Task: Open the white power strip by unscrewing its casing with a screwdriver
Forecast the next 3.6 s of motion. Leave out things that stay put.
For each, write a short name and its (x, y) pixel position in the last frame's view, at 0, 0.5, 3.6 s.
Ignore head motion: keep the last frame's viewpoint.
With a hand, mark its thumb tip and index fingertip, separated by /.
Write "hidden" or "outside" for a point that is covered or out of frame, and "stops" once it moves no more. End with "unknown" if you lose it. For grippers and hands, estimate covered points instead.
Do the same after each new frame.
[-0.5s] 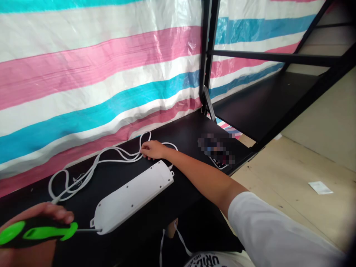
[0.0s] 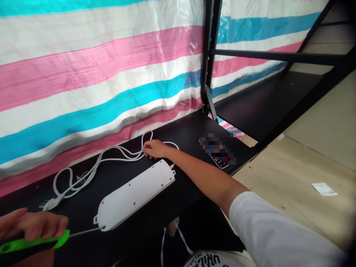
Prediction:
right hand: (143, 151)/(144, 154) (143, 152)/(145, 154) (123, 168)/(128, 169)

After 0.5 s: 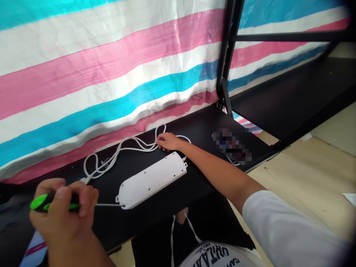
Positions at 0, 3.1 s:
right hand: (157, 143)/(159, 145) (141, 155)/(144, 157)

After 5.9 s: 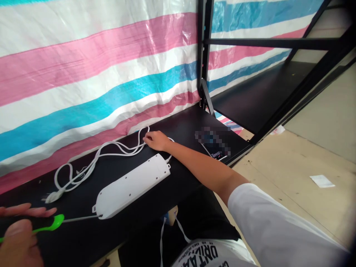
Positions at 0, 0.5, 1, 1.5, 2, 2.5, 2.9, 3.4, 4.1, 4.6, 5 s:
green and black screwdriver: hidden hidden (58, 185) (137, 138) (143, 157) (142, 158) (142, 150) (145, 140) (143, 152) stops
white power strip with cord: (133, 185) (133, 185) (133, 185) (133, 185) (135, 185) (133, 185) (133, 187) (133, 187) (133, 187) (131, 188) (124, 190)
right hand: (144, 139)/(146, 143) (145, 139)/(146, 142) (136, 136)/(140, 143) (134, 142)/(137, 143) (141, 154)/(143, 154) (145, 158)/(143, 152) (142, 152)/(143, 150) (144, 141)/(146, 140) (142, 154)/(144, 151) (149, 170)/(143, 158) (161, 181)/(141, 164)

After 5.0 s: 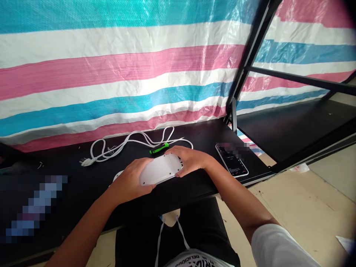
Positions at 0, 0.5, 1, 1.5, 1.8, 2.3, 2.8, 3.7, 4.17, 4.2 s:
green and black screwdriver: (166, 147) (166, 147) (166, 147) (166, 147) (166, 147) (166, 147) (166, 147) (169, 140) (185, 128) (184, 129)
left hand: (152, 183)/(153, 160) (151, 186)/(154, 162) (151, 186)/(153, 161) (150, 188)/(153, 161) (149, 188)/(154, 162) (148, 188)/(153, 160) (150, 187)/(154, 163) (151, 189)/(154, 164) (154, 191)/(157, 166) (154, 191)/(157, 166)
right hand: (179, 177)/(165, 156) (175, 182)/(165, 159) (176, 182)/(164, 159) (175, 182)/(162, 161) (174, 183)/(163, 161) (174, 184)/(164, 161) (173, 183)/(163, 157) (170, 143)/(167, 142) (182, 118)/(180, 129) (182, 118)/(180, 130)

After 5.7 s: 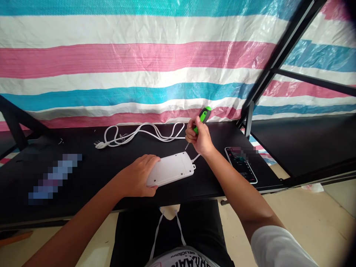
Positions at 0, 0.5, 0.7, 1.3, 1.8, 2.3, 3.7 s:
green and black screwdriver: (197, 127) (188, 131) (187, 131) (187, 132) (185, 132) (188, 133) (190, 133)
right hand: (196, 115)/(191, 128) (187, 122)/(179, 132) (184, 125)/(178, 132) (179, 129)/(180, 128) (180, 130)/(184, 127) (182, 129)/(188, 124) (183, 126)/(193, 121)

